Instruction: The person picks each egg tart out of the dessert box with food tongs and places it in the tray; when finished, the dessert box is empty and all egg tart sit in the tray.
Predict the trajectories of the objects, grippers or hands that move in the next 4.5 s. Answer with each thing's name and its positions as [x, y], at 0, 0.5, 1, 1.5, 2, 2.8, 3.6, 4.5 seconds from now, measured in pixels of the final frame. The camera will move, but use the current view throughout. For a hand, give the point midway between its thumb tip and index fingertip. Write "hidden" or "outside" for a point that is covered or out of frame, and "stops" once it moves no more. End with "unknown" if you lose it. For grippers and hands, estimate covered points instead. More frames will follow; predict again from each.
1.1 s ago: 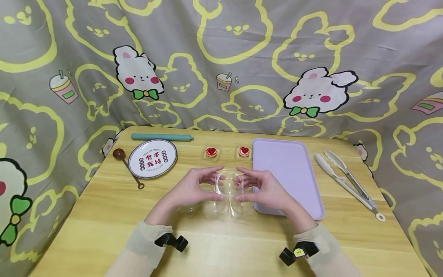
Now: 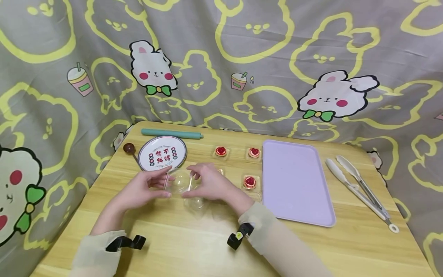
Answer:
clear plastic dome lid: [179, 183] [174, 193] [176, 197] stops
left hand: [171, 182] [165, 189] [166, 195] [160, 189] [174, 183] [223, 171] [250, 175] [251, 178]
right hand: [183, 183] [178, 191] [181, 197] [183, 193] [207, 175] [281, 160] [345, 171] [361, 185]

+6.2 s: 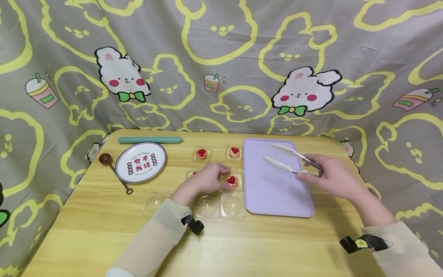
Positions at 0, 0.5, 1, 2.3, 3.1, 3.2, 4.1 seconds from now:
white-tipped metal food tongs: [305, 166] [272, 170] [261, 168] [259, 170] [282, 162] [286, 161] [304, 153]
egg tart with red topping: [232, 181] [232, 181] [232, 181] [234, 177] [253, 165] [257, 162] [281, 150]
right hand: [300, 169] [274, 172] [263, 170] [260, 173] [282, 166] [287, 165] [307, 156]

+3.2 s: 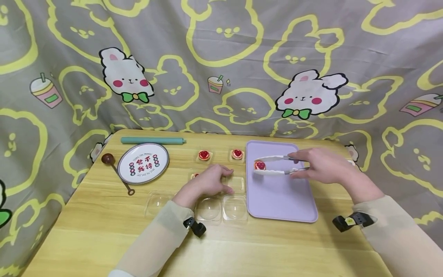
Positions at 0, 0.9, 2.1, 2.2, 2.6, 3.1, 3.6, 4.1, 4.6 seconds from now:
white-tipped metal food tongs: [289, 165] [308, 157] [311, 156] [306, 156] [289, 157] [265, 161] [244, 167] [224, 171] [221, 171]
egg tart with red topping: [260, 165] [285, 154] stops
left hand: [234, 182] [234, 182] [234, 179] [232, 178] [210, 175] [196, 178] stops
right hand: [290, 169] [310, 160] [313, 157] [309, 157] [290, 158] [265, 163] [243, 169] [226, 173] [221, 176]

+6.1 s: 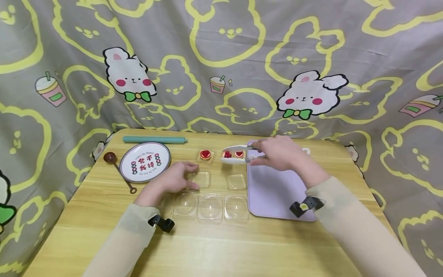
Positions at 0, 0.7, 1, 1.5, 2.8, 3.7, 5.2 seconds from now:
white-tipped metal food tongs: [250, 153] [284, 150] [285, 151] [287, 151] [278, 143] [261, 150] [295, 155]
egg tart with red topping: [228, 155] [263, 150] stops
egg tart with red topping: [239, 155] [239, 155] [239, 155] [239, 155] [239, 155] [238, 155] [272, 155]
left hand: [198, 177] [198, 177] [198, 177] [199, 176] [236, 149] [237, 155] [238, 155]
right hand: [252, 158] [286, 156] [289, 159] [289, 155] [278, 143] [262, 153] [297, 157]

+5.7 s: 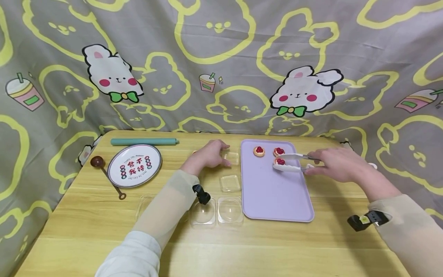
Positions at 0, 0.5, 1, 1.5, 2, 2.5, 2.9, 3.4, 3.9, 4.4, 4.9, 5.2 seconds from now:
white-tipped metal food tongs: [305, 163] [308, 166] [310, 166] [311, 157] [288, 153] [264, 149] [238, 146] [222, 147] [216, 148] [216, 149] [218, 149] [225, 146]
egg tart with red topping: hidden hidden hidden hidden [198, 156] [198, 156] [198, 156] [198, 156] [198, 155] [197, 155] [199, 154] [205, 150]
right hand: [309, 169] [312, 172] [313, 169] [314, 158] [291, 153] [265, 148] [241, 147] [222, 148] [219, 153] [219, 153] [221, 153] [228, 151]

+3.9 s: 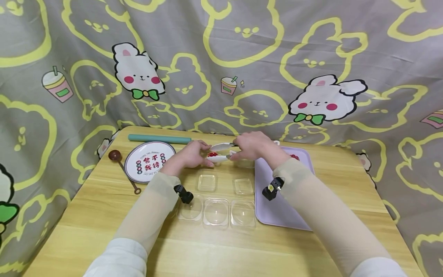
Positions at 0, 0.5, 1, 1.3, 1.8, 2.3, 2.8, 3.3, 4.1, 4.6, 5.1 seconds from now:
white-tipped metal food tongs: [232, 151] [232, 151] [234, 151] [242, 149] [266, 152] [291, 160] [303, 172] [304, 175] [320, 171] [355, 183] [356, 191]
egg tart with red topping: [213, 156] [212, 156] [213, 155] [220, 152] [242, 152] [265, 159] [275, 169] [277, 173] stops
right hand: [235, 156] [235, 156] [237, 155] [244, 154] [268, 154] [294, 163] [304, 175] [305, 177] [323, 174] [356, 185] [354, 195]

